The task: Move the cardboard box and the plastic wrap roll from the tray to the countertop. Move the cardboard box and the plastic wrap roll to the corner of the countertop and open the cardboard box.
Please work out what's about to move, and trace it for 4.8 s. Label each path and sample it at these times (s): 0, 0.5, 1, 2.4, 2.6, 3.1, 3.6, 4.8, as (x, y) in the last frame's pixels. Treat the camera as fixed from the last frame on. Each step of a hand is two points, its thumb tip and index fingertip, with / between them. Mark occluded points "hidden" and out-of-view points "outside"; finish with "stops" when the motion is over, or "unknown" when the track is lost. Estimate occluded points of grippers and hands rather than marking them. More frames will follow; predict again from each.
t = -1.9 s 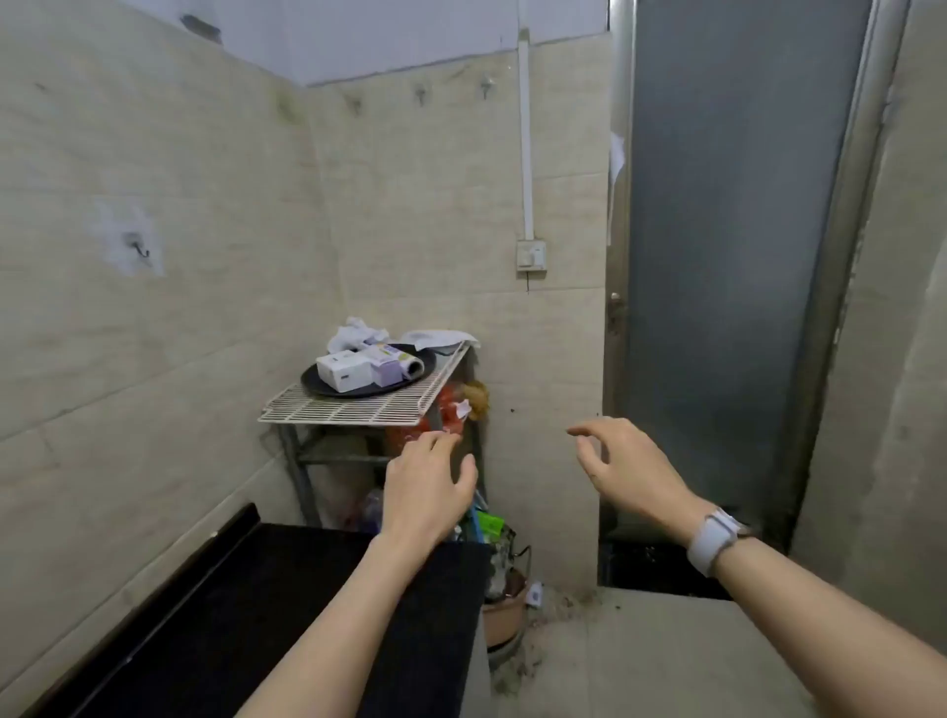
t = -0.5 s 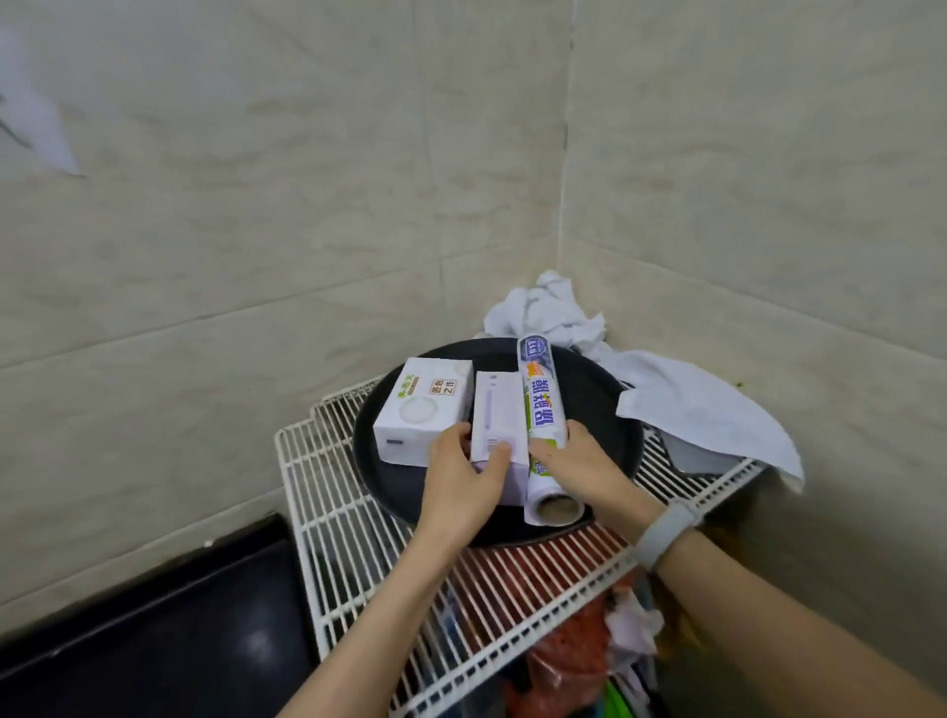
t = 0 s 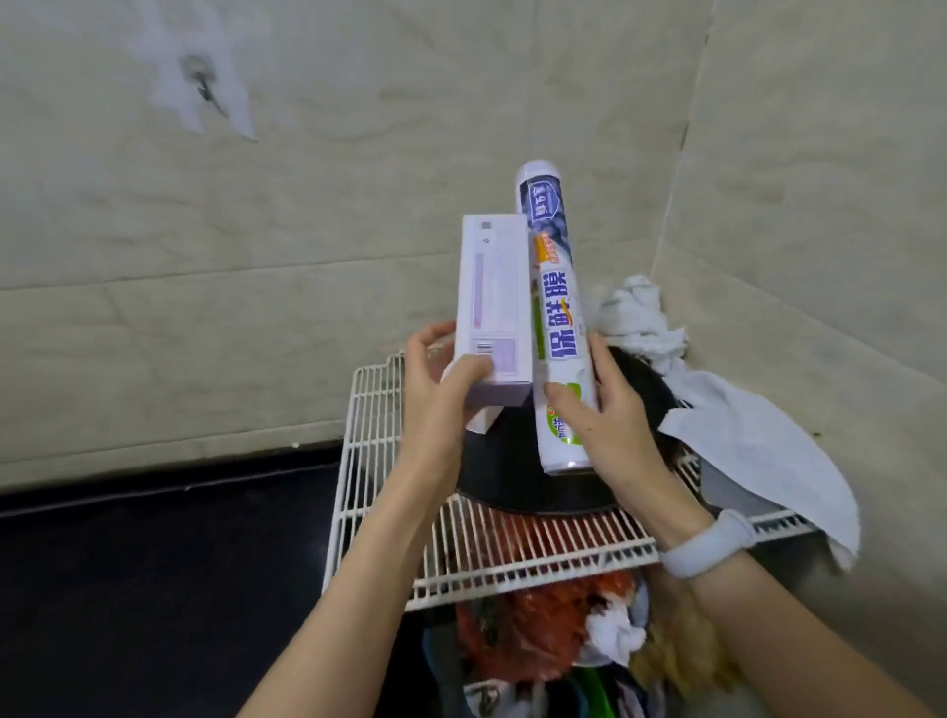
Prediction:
purple and white cardboard box: (494, 306) (21, 663) (64, 607) (66, 593) (66, 593) (66, 593) (66, 593) outside
thick plastic wrap roll: (553, 315) (145, 603) (143, 556) (155, 556) stops
printed paper wrapper: (553, 315) (145, 603) (143, 556) (155, 556) stops
white boxy tissue pack: (476, 416) (476, 416) hidden (472, 384) (475, 381) (276, 343) (44, 693) outside
left hand: (485, 366)/(465, 330) (16, 714)/outside (38, 646)/(31, 627) (415, 414)/(412, 384) (413, 413)/(413, 383) (235, 412)/(237, 389) outside outside
right hand: (541, 384)/(557, 323) (109, 670)/(131, 583) (160, 610)/(167, 551) (440, 386)/(474, 357) (441, 404)/(475, 353) (289, 324)/(289, 319) outside/(84, 667) outside

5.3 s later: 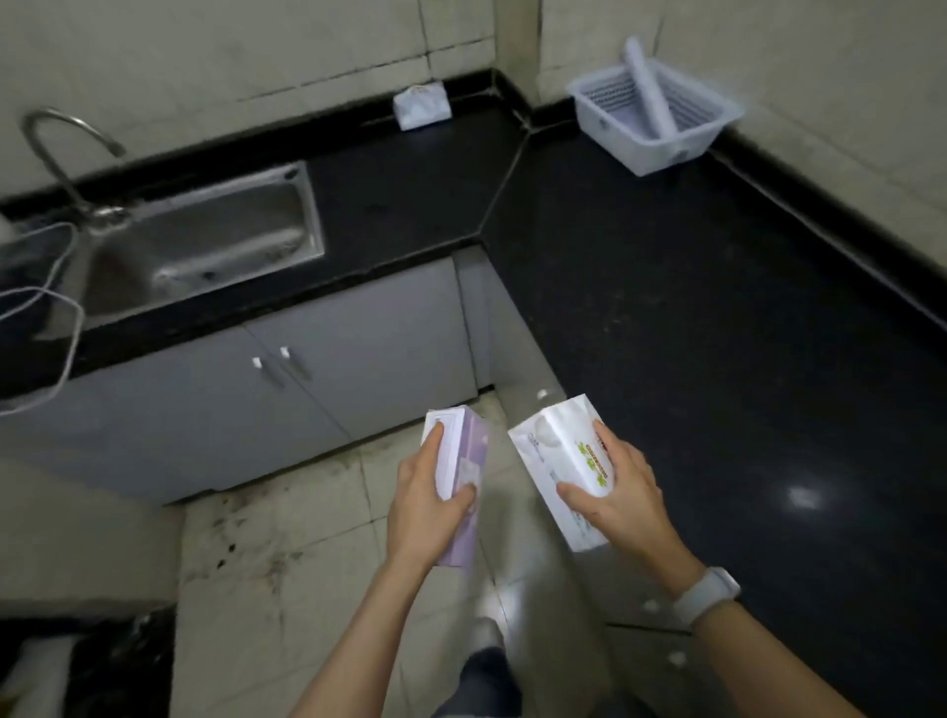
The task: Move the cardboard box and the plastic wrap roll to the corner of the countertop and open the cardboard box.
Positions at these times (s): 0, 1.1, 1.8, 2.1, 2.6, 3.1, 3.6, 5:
purple and white cardboard box: (456, 481) (439, 153) (424, 132) (426, 132) (425, 131) (434, 88) (524, 85) (551, 107)
white boxy tissue pack: (568, 468) (495, 157) (484, 101) (475, 97) (471, 87) stops
left hand: (466, 483)/(435, 421) (444, 148)/(429, 119) (434, 134)/(425, 114) (438, 132)/(432, 108) (438, 133)/(432, 109) (446, 83)/(434, 54) (539, 108)/(563, 73) (560, 128)/(582, 86)
right hand: (559, 483)/(595, 416) (483, 148)/(515, 128) (459, 107)/(480, 98) (475, 104)/(470, 84) (477, 95)/(465, 76) (465, 107)/(461, 94) (544, 93)/(570, 84) (573, 127)/(576, 126)

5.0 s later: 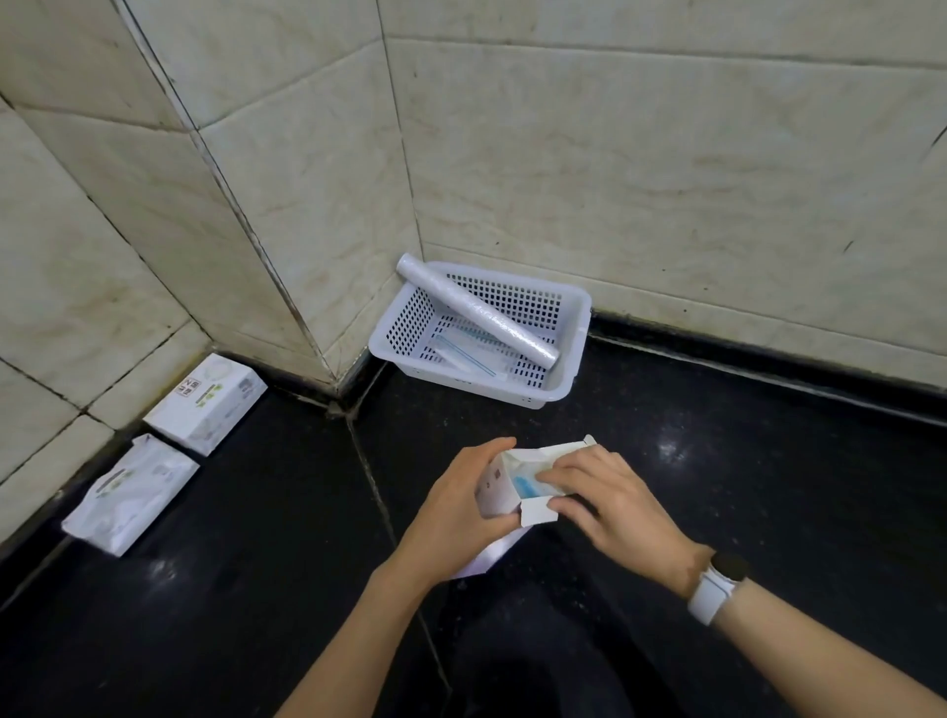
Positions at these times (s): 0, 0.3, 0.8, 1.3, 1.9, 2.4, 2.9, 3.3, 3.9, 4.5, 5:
purple and white cardboard box: (506, 500) (510, 506) (505, 499) (520, 510) (448, 515) (440, 518) (412, 528) (476, 499) stops
rolled bundle of blue zip bags: (525, 484) (522, 502) (518, 501) (535, 502) (523, 493) (517, 508) (549, 416) (504, 333) (521, 303) (477, 345) (469, 353)
loose clear zip bags: (473, 355) (473, 355) (473, 355) (473, 355) (473, 355) (473, 355) (473, 355) (473, 355) (491, 371) (477, 374) (474, 378)
left hand: (533, 514)/(521, 438) (519, 545)/(522, 491) (528, 527)/(499, 454) (544, 532)/(520, 465) (496, 512)/(475, 456) (494, 511)/(478, 455) (482, 496)/(455, 447) (443, 331)/(444, 323) (487, 371)/(488, 322) (444, 353)/(450, 366) (446, 358)/(442, 369)
right hand: (549, 499)/(538, 481) (541, 511)/(545, 514) (518, 493)/(523, 462) (521, 523)/(532, 516) (541, 486)/(520, 478) (511, 533)/(508, 470) (571, 426)/(570, 418) (512, 330)/(509, 326) (520, 301)/(517, 293) (490, 335)/(486, 330) (500, 355)/(472, 338)

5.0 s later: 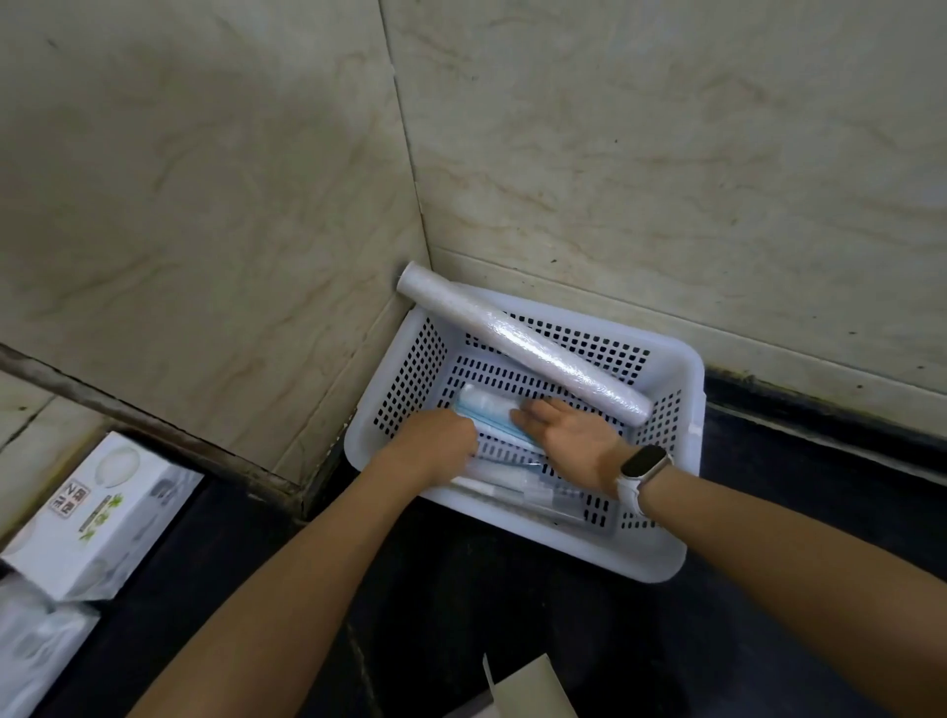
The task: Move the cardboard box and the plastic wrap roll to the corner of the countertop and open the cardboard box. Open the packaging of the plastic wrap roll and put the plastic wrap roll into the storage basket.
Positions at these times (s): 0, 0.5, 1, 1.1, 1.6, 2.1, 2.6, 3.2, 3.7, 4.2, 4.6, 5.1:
loose clear zip bags: (515, 484) (519, 494) (488, 499) stops
left hand: (470, 446)/(463, 459) (473, 461)/(459, 487) (638, 684)/(653, 641) outside outside unknown
right hand: (551, 437)/(507, 405) (557, 446)/(513, 408) outside/(776, 682) outside unknown

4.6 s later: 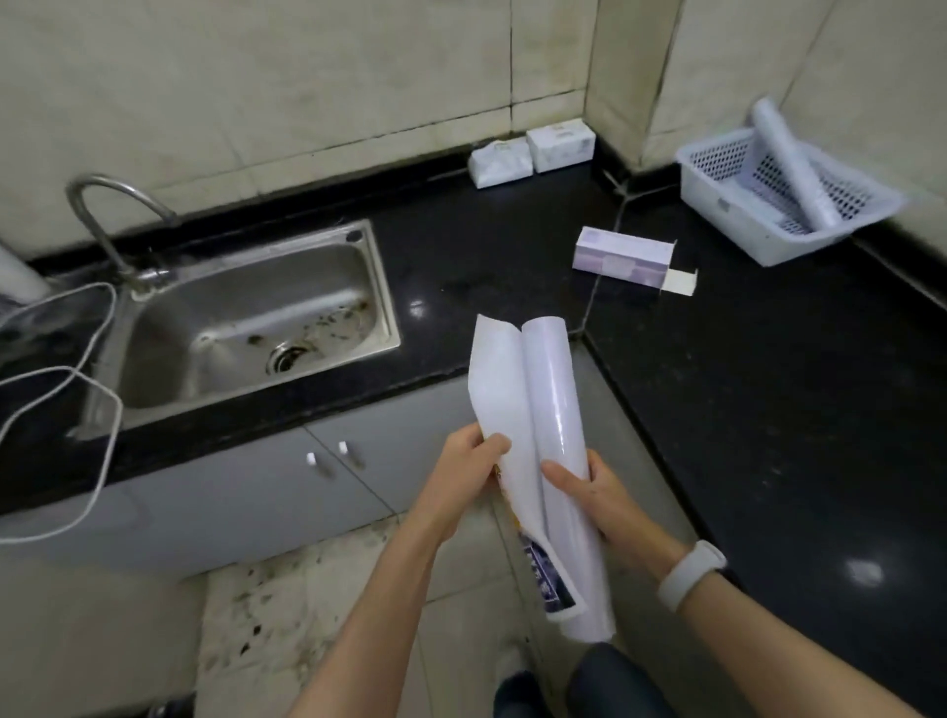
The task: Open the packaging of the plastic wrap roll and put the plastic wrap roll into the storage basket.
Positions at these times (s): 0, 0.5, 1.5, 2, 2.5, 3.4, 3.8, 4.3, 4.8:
thick plastic wrap roll: (567, 474) (618, 290) (804, 161) (785, 154) (771, 165) (776, 164) (776, 164) (801, 135) (803, 93)
printed paper wrapper: (511, 452) (565, 272) (641, 181) stops
thin clear plastic wrap roll: (796, 166) (796, 166) (796, 166) (796, 166) (796, 166) (789, 149) (790, 147) (842, 119) (814, 149)
left hand: (503, 447)/(516, 451) (548, 253)/(560, 260) (668, 155)/(677, 142) (707, 167)/(702, 142) (706, 173)/(713, 143) (737, 154)/(756, 123) (728, 158)/(747, 132) (777, 137)/(787, 108) (743, 155)/(749, 143)
right hand: (536, 467)/(548, 450) (602, 265)/(611, 254) (777, 132)/(811, 122) (769, 163)/(792, 145) (766, 169)/(793, 156) (796, 153)/(801, 156) (788, 152)/(803, 145) (838, 113)/(854, 106) (808, 146)/(831, 132)

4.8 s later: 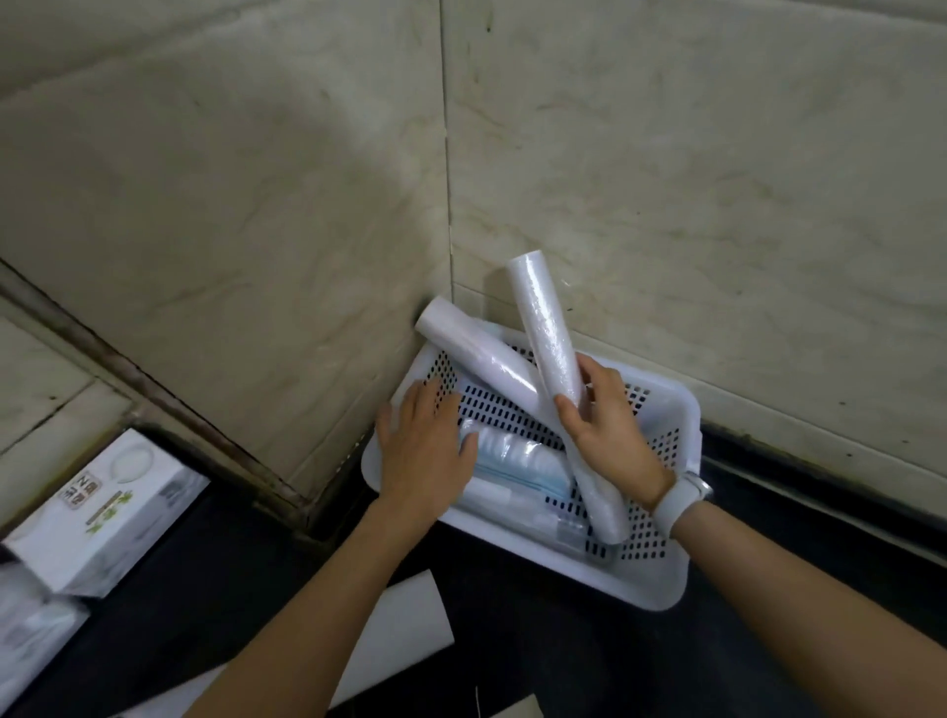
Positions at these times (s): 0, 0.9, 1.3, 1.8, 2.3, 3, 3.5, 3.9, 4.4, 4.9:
rolled bundle of blue zip bags: (516, 460) (516, 460) (516, 460) (494, 450) (501, 466) (510, 464) (470, 493) (486, 508) stops
thin clear plastic wrap roll: (567, 395) (495, 397) (506, 396) (518, 408) stops
loose clear zip bags: (518, 511) (518, 511) (518, 511) (518, 511) (514, 512) (527, 513) (430, 431) (453, 446) (486, 525) (499, 420)
left hand: (469, 426)/(459, 388) (452, 497)/(439, 433) (454, 492)/(457, 482) (454, 490)/(444, 511) (469, 499)/(458, 440) (471, 505)/(475, 495) (376, 456)/(369, 461) (403, 485)/(409, 450) (527, 553)/(531, 514) (490, 463)/(472, 407)
right hand: (555, 393)/(564, 349) (520, 436)/(509, 390) (565, 456)/(536, 409) (548, 464)/(523, 439) (541, 474)/(510, 439) (541, 458)/(530, 463) (502, 466)/(488, 463) (548, 415)/(537, 381) (515, 421)/(492, 410) (477, 415)/(464, 406)

